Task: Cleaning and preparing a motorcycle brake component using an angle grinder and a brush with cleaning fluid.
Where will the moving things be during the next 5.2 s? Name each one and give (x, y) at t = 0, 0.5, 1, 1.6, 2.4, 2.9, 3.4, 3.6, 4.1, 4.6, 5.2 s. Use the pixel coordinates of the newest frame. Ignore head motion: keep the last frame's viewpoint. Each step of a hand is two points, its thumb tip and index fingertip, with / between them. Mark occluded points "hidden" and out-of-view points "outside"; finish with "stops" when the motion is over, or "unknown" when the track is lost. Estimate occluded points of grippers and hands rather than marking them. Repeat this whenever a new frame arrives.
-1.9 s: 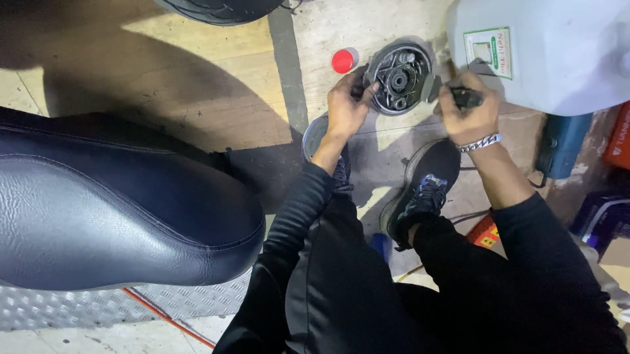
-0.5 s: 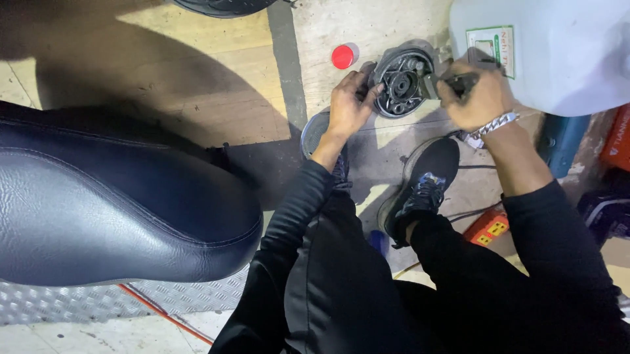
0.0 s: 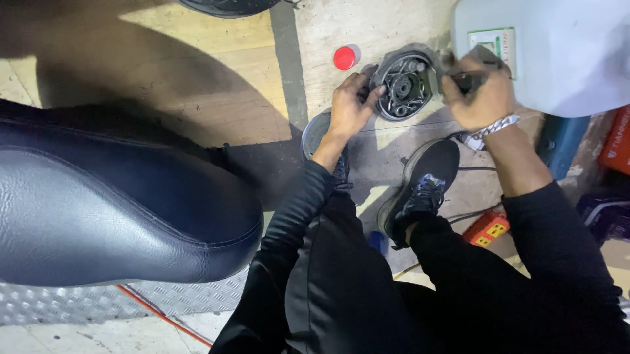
black-handled paintbrush: (455, 81) (442, 95) (441, 101) (453, 106) (454, 114) (462, 119) (457, 122) (455, 123) (453, 122) (452, 123) (439, 82)
left hand: (381, 90)/(375, 66) (387, 92)/(379, 72) (389, 93)/(380, 83) (387, 93)/(379, 76) (377, 97)/(368, 84) (371, 99)/(364, 83) (369, 95)/(363, 79) stops
right hand: (449, 80)/(453, 83) (434, 94)/(441, 92) (434, 103)/(438, 101) (447, 105)/(454, 106) (449, 110)/(454, 118) (461, 119)/(467, 123) (459, 124)/(465, 130) (458, 125)/(464, 131) (459, 127)/(464, 132) (457, 128)/(461, 133) (435, 80)/(444, 78)

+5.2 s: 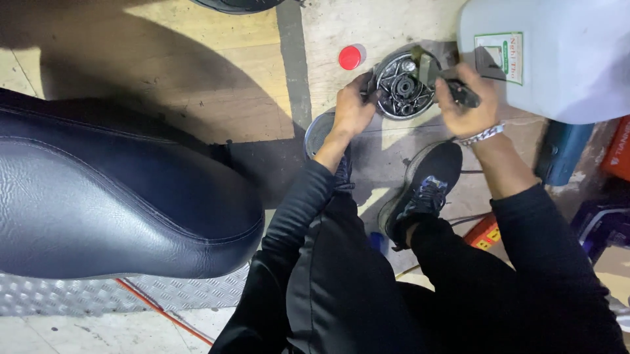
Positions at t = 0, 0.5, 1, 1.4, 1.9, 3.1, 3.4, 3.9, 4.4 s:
black-handled paintbrush: (444, 82) (442, 79) (446, 72) (449, 71) (448, 68) (451, 77) (447, 93) (452, 108) (449, 114)
right hand: (439, 79)/(449, 78) (437, 84)/(444, 82) (446, 78)/(448, 66) (450, 70)/(452, 55) (447, 66)/(448, 55) (447, 70)/(448, 67) (437, 90)/(447, 89) (449, 108)/(454, 108) (444, 106)/(449, 112)

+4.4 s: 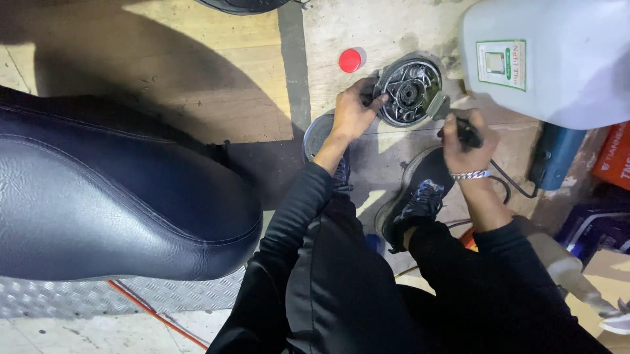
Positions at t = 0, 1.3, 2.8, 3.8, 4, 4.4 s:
black-handled paintbrush: (454, 119) (451, 104) (455, 118) (389, 68) (353, 43) (387, 42)
large white plastic jug: (553, 59) (553, 59) (553, 59) (553, 59) (582, 45) (583, 66)
left hand: (386, 98)/(377, 83) (392, 102)/(380, 92) (385, 97)/(375, 86) (396, 83)/(398, 71) (376, 39)/(362, 37) (403, 28)/(394, 29)
right hand: (448, 111)/(453, 116) (447, 101)/(452, 104) (459, 116)/(462, 121) (479, 116)/(500, 93) outside outside

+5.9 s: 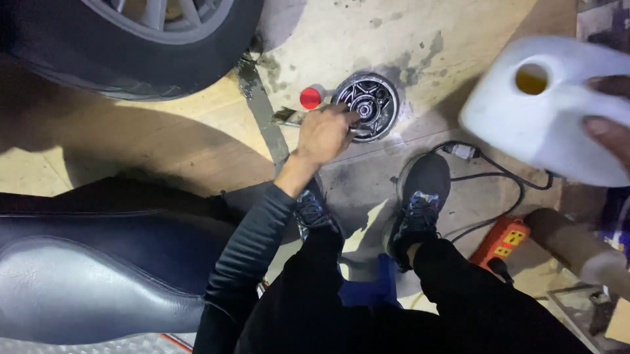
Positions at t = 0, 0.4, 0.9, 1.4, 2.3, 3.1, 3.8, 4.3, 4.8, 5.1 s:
black-handled paintbrush: (313, 120) (298, 97) (289, 119) (286, 120) (283, 118) (281, 120) (280, 120) (283, 114) (331, 101) (350, 102)
large white plastic jug: (551, 110) (498, 142) (503, 142) (512, 132) (522, 126) (505, 126) (506, 125) (508, 124) (528, 49) (516, 42)
left hand: (349, 136)/(356, 118) (314, 86)/(318, 83) (254, 93)/(278, 89) (249, 95)/(271, 89) (243, 92)/(266, 87) (243, 95)/(266, 88) (241, 95)/(264, 90) (240, 92)/(267, 89) (326, 91)/(327, 89) (356, 96)/(354, 91)
right hand: (587, 132)/(594, 83) (481, 145)/(477, 120) (455, 146)/(451, 120) (449, 151)/(434, 118) (449, 130)/(442, 129) (423, 132)/(427, 129) (417, 131)/(430, 133) (488, 108)/(482, 88) (599, 32)/(580, 31) (565, 38)/(538, 28)

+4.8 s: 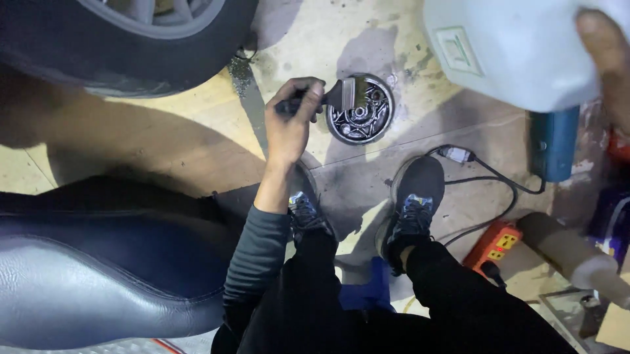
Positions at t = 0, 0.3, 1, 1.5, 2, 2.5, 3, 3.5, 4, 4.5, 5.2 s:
round metal brake plate: (360, 109) (360, 109) (363, 109) (364, 109) (365, 110) (366, 111) (365, 109) (368, 109) (369, 111) (372, 111) (374, 112)
black-handled paintbrush: (325, 97) (343, 97) (425, 127) (403, 123) (410, 119) (412, 122) (407, 109) (410, 105) (402, 99) (405, 111) (405, 117)
large white plastic jug: (522, 44) (511, 36) (525, 49) stops
left hand: (319, 86)/(321, 85) (350, 92)/(347, 87) (353, 138)/(355, 126) (362, 136)/(359, 129) (367, 144)/(362, 136) (362, 149)/(367, 82) (358, 140)/(368, 75) (360, 144)/(368, 72) (356, 144)/(370, 78) (369, 146)/(368, 82) (376, 149)/(365, 87)
right hand: (592, 25)/(572, 26) (558, 31)/(531, 23) (430, 123)/(439, 120) (400, 121)/(408, 121) (407, 114)/(415, 116) (407, 119)/(416, 118) (405, 105)/(414, 103) (402, 104)/(415, 100) (400, 100)/(404, 95) (397, 114)/(406, 105) (397, 122)/(407, 119)

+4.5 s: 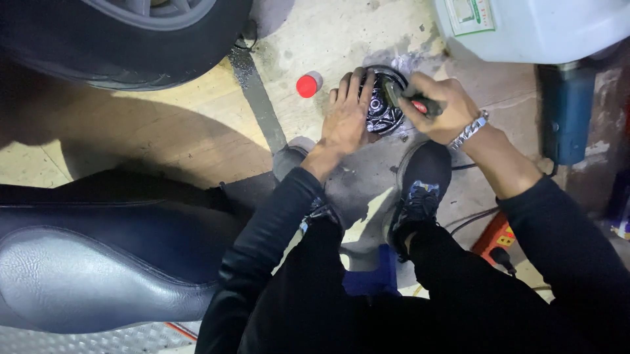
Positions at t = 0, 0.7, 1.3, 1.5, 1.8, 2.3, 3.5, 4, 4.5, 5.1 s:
black-handled paintbrush: (408, 99) (409, 106) (425, 103) (426, 98) (415, 101) (407, 111) (417, 122) (418, 130) (422, 122) (420, 122)
left hand: (374, 138)/(371, 71) (381, 140)/(368, 76) (382, 143)/(369, 78) (384, 141)/(368, 77) (381, 141)/(367, 76) (384, 142)/(368, 76) (386, 141)/(360, 81) (382, 144)/(359, 82) (388, 138)/(358, 80) (392, 141)/(355, 78)
right hand: (401, 103)/(409, 94) (401, 112)/(412, 108) (416, 105)/(427, 98) (421, 101)/(431, 92) (410, 104)/(423, 101) (398, 110)/(407, 107) (413, 117)/(420, 120) (413, 124)/(418, 127) (419, 116)/(428, 123) (416, 119)/(425, 119)

